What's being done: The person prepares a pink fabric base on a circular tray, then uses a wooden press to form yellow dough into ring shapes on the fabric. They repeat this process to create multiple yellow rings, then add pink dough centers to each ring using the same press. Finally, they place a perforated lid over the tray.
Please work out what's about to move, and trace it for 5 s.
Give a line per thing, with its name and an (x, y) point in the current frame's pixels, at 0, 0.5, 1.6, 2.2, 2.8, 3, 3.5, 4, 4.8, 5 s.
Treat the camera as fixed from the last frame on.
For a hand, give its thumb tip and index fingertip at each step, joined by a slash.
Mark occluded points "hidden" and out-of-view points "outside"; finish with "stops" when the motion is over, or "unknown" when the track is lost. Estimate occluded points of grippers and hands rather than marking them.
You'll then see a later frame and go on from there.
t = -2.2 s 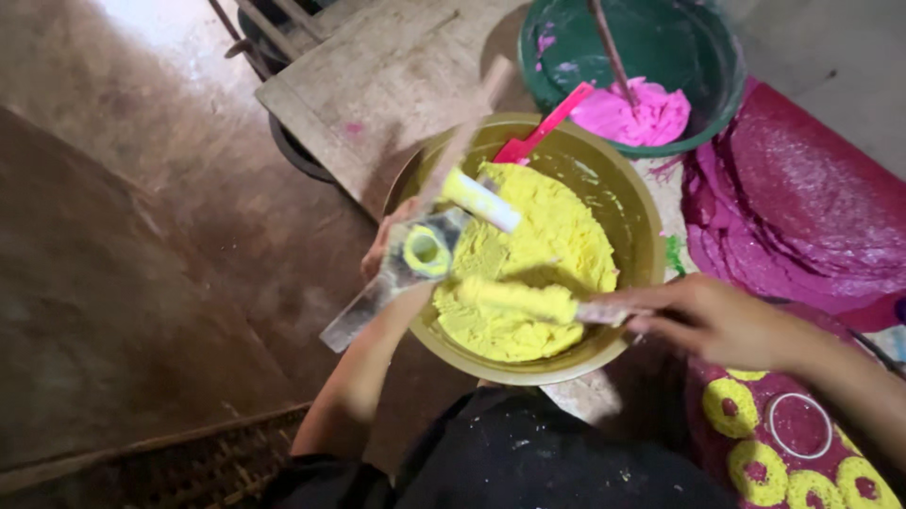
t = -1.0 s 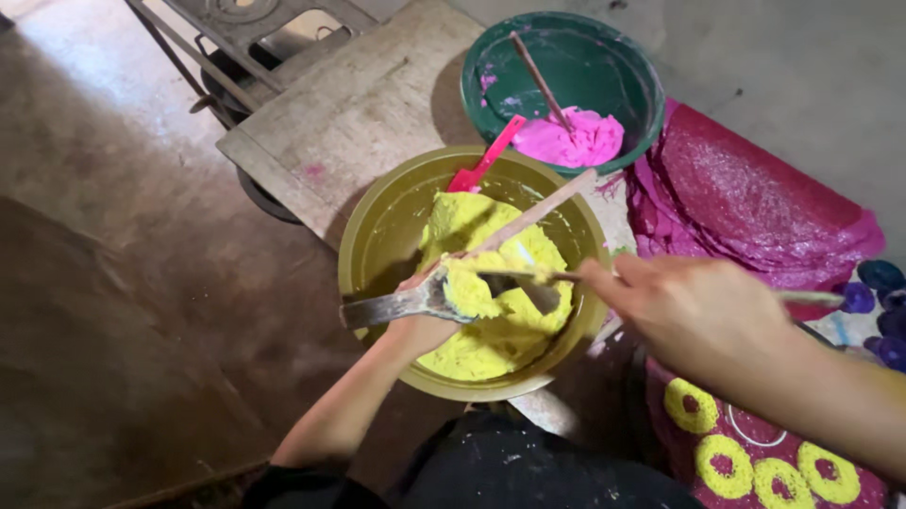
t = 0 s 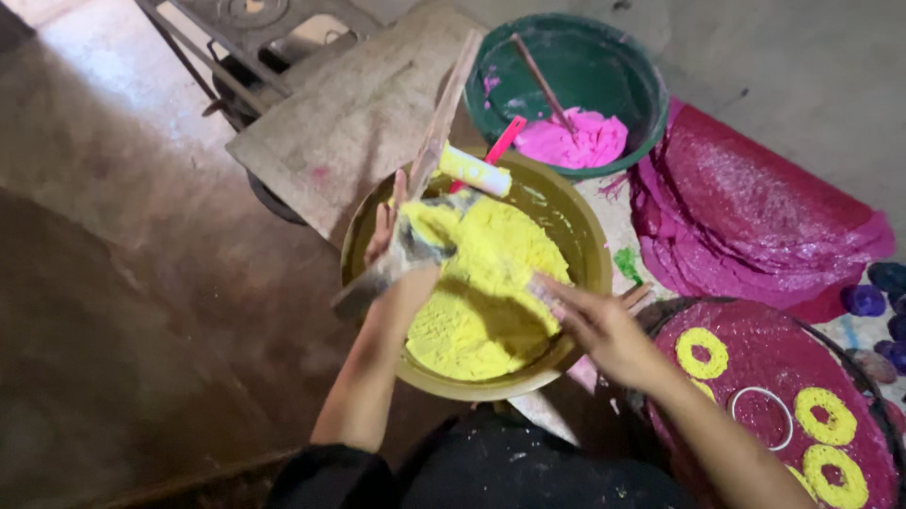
wooden dough press with brass tube, yellow-stained: (422, 226) (445, 232) (474, 278) (428, 237) (426, 225) (441, 229) (554, 299) (725, 502) outside outside
wooden spatula stick with yellow dough: (545, 290) (546, 277) (522, 293) (496, 289) (507, 303) (535, 257) (495, 283) (459, 307) stops
thin white plastic ring: (760, 418) (760, 418) (760, 418) (760, 418) (760, 418) (760, 418) (760, 418) (760, 418) (799, 423) (792, 423)
left hand: (442, 236)/(422, 196) (448, 228)/(411, 170) (486, 294)/(496, 249) (447, 239)/(423, 198) (408, 211)/(406, 166) (403, 219)/(416, 178) (521, 364)/(555, 332) (687, 503)/(705, 468) (758, 430)/(783, 422) (748, 432)/(767, 419)
right hand: (550, 312)/(532, 272) (540, 296)/(520, 257) (564, 310)/(549, 288) (516, 315)/(499, 267) (533, 315)/(512, 286) (571, 280)/(544, 255) (655, 271)/(631, 191) outside outside outside

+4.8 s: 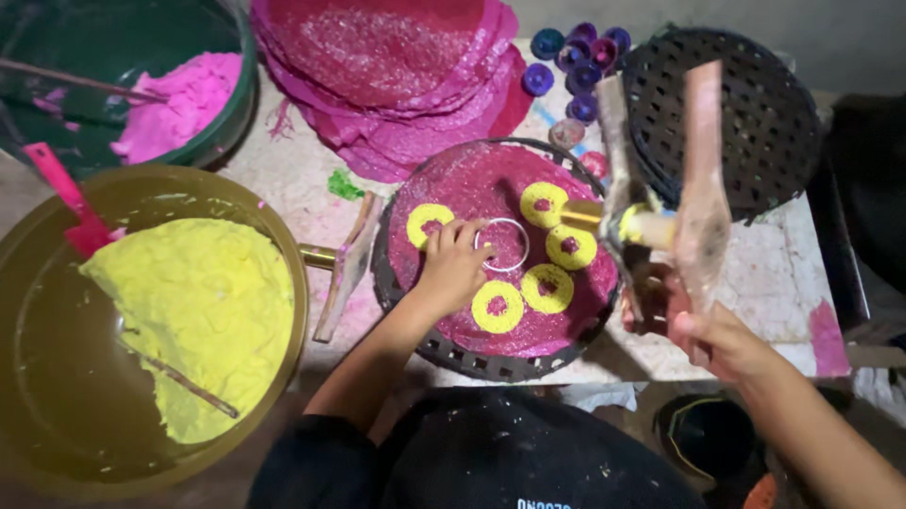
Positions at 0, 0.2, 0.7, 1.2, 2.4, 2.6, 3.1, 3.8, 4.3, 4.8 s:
wooden dough press with brass tube, yellow-stained: (644, 226) (648, 227) (545, 268) (521, 224) (509, 225) (563, 224) (703, 266) (697, 262) (629, 239) (639, 267)
thin white plastic ring: (501, 245) (501, 248) hidden hidden hidden (499, 242) (505, 250) (464, 192) (464, 192) (469, 256)
left hand: (480, 274)/(493, 253) (479, 279)/(486, 258) (433, 205)/(462, 174) (419, 161)/(428, 147) (420, 151)/(432, 153) (471, 157)/(500, 146) (491, 280)/(517, 204) (404, 220)/(403, 197) (447, 326)/(388, 280) (476, 289)/(432, 222)
right hand: (679, 325)/(632, 272) (694, 301)/(630, 276) (619, 272)/(584, 321) (576, 218)/(571, 273) (555, 228)/(568, 277) (626, 234)/(630, 286) (775, 327)/(674, 311) (752, 331)/(657, 301) (689, 294)/(611, 272) (696, 324)/(616, 307)

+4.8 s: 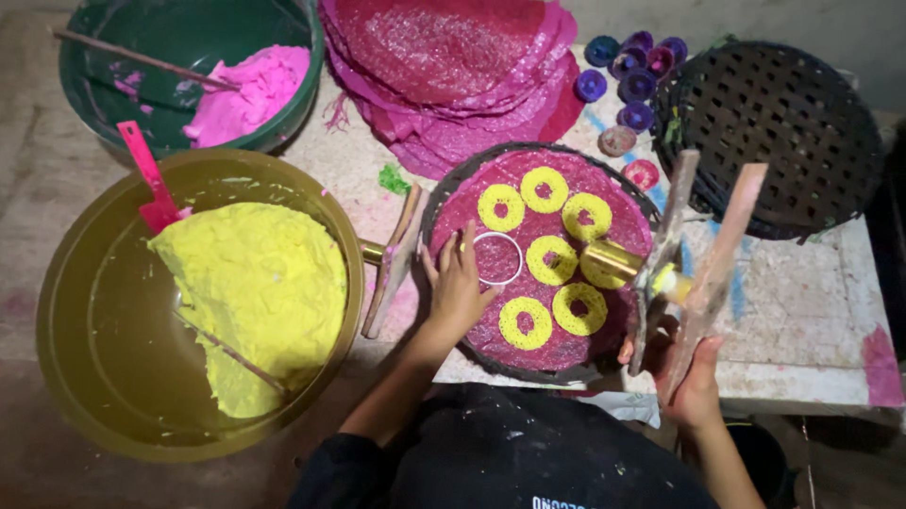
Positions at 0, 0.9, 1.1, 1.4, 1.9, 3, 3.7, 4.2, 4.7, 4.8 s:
wooden dough press with brass tube, yellow-stained: (668, 280) (489, 244) (498, 237) (481, 221) (536, 226) (632, 253) (424, 275) (429, 267) (445, 270) (448, 260)
thin white plastic ring: (495, 259) (487, 259) (484, 259) (484, 259) (484, 259) (462, 298) (432, 300) stops
left hand: (501, 290)/(464, 222) (389, 198)/(410, 203) (402, 193)/(422, 199) (387, 172)/(406, 181) (440, 187)/(466, 176) (471, 332)/(446, 261) (310, 233)/(352, 240) (323, 227)/(362, 237) (347, 224)/(378, 238) (356, 213)/(384, 224)
right hand: (724, 341)/(642, 319) (532, 245)/(555, 281) (543, 240)/(569, 270) (522, 232)/(531, 236) (593, 230)/(609, 265) (686, 307)/(621, 314) (485, 255)/(526, 290) (481, 255)/(502, 266) (498, 257)/(519, 278) (501, 249)/(522, 263)

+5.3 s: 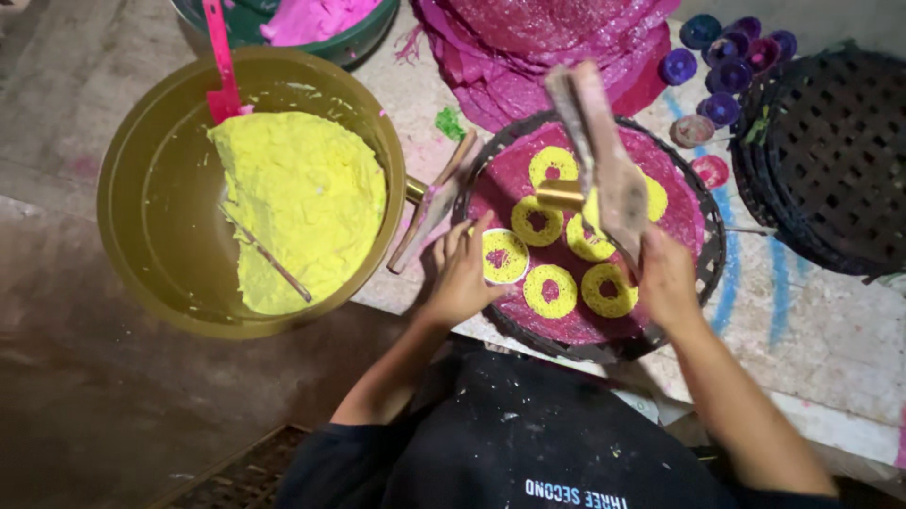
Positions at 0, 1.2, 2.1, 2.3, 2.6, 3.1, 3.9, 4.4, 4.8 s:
wooden dough press with brass tube, yellow-stained: (602, 191) (482, 3) (420, 85) stops
wooden dough press with brass tube, pink-stained: (432, 201) (432, 201) (413, 159) (438, 152) (498, 100) (468, 397) outside outside outside
thin white plastic ring: (501, 257) (398, 262) (390, 299) (390, 299) (390, 299) (390, 299) hidden hidden hidden
left hand: (511, 291)/(484, 217) (433, 305)/(416, 246) (439, 226)/(418, 198) (466, 214)/(445, 182) (525, 198)/(509, 149) (521, 357)/(539, 332) (163, 293)/(192, 279) (101, 87)/(122, 86) (135, 106)/(150, 98)
right hand: (651, 232)/(626, 258) (493, 58)/(517, 35) (458, 104)/(448, 105) (493, 71)/(481, 59) (531, 220)/(543, 133) (553, 383)/(545, 336) (256, 284)/(295, 268) outside outside

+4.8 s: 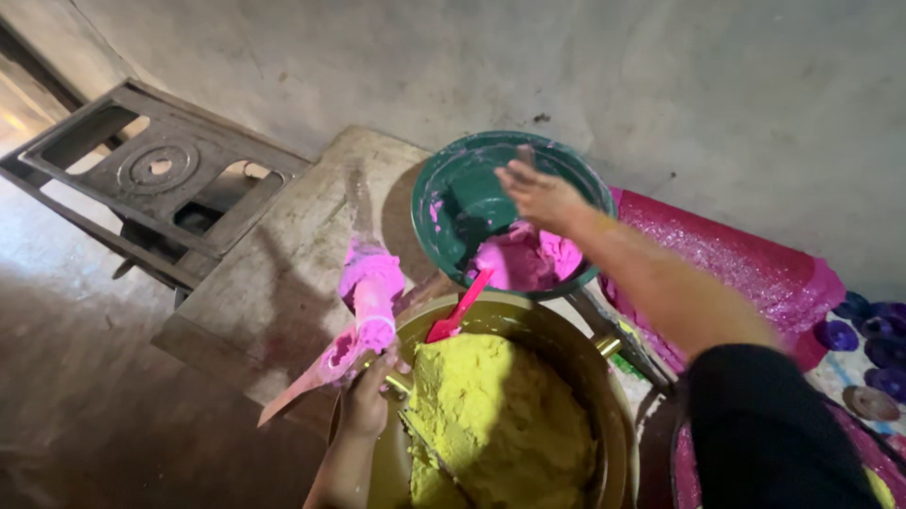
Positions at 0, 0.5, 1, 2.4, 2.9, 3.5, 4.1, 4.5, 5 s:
wooden dough press with brass tube, pink-stained: (365, 318) (366, 315) (374, 320) (468, 416) (477, 438) (430, 405) (455, 364) (412, 356) (416, 431)
wooden spatula stick with pink dough: (519, 217) (550, 217) (506, 283) (600, 491) (571, 506) (551, 471) (533, 421) (513, 472) (561, 386)
left hand: (386, 353)/(395, 342) (386, 351)/(390, 343) (385, 354)/(391, 345) (491, 428)/(492, 417) (485, 439)/(489, 417) (450, 393)/(435, 369) (454, 349)/(424, 303) (429, 371)/(430, 353) (423, 496)/(428, 449)
right hand: (528, 214)/(521, 196) (576, 222)/(583, 224) (530, 298)/(506, 283) outside/(663, 483) outside outside/(607, 456) (552, 448)/(539, 404) (565, 487)/(542, 447) (610, 410)/(586, 369)

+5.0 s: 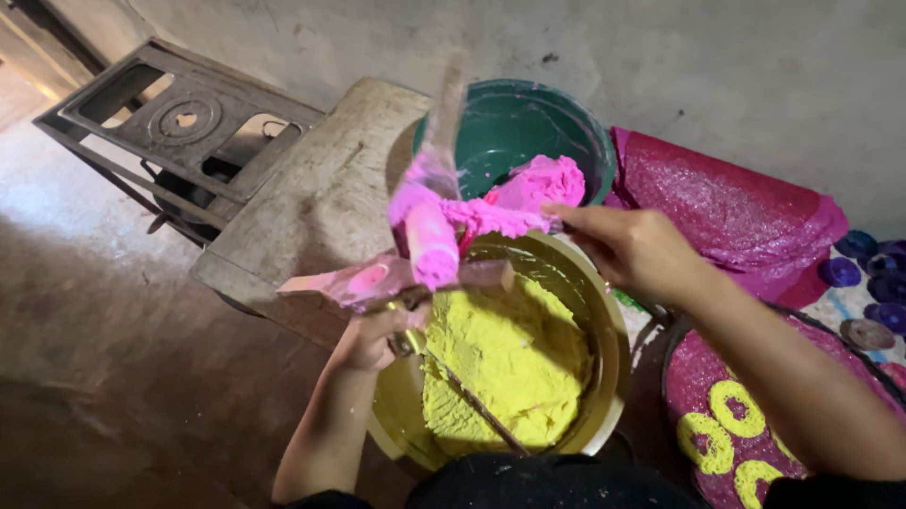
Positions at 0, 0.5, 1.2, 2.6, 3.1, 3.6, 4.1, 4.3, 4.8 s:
wooden dough press with brass tube, pink-stained: (411, 262) (328, 214) (642, 403) (784, 436) (785, 442) (843, 484) (861, 457) (853, 423) (826, 408)
wooden spatula stick with pink dough: (524, 219) (526, 198) (523, 166) stops
left hand: (417, 317)/(420, 281) (378, 257)/(370, 243) (601, 433)/(605, 392) (684, 329)/(709, 335) (698, 335)/(728, 339) (745, 355)/(772, 369) (773, 325)/(799, 337) (762, 305)/(787, 315) (741, 298)/(770, 313)
right hand: (568, 247)/(547, 211) (561, 233)/(547, 210) (762, 407)/(767, 305) (839, 479)/outside (834, 483)/outside outside outside (905, 466)/(851, 478) (874, 447)/(842, 471)

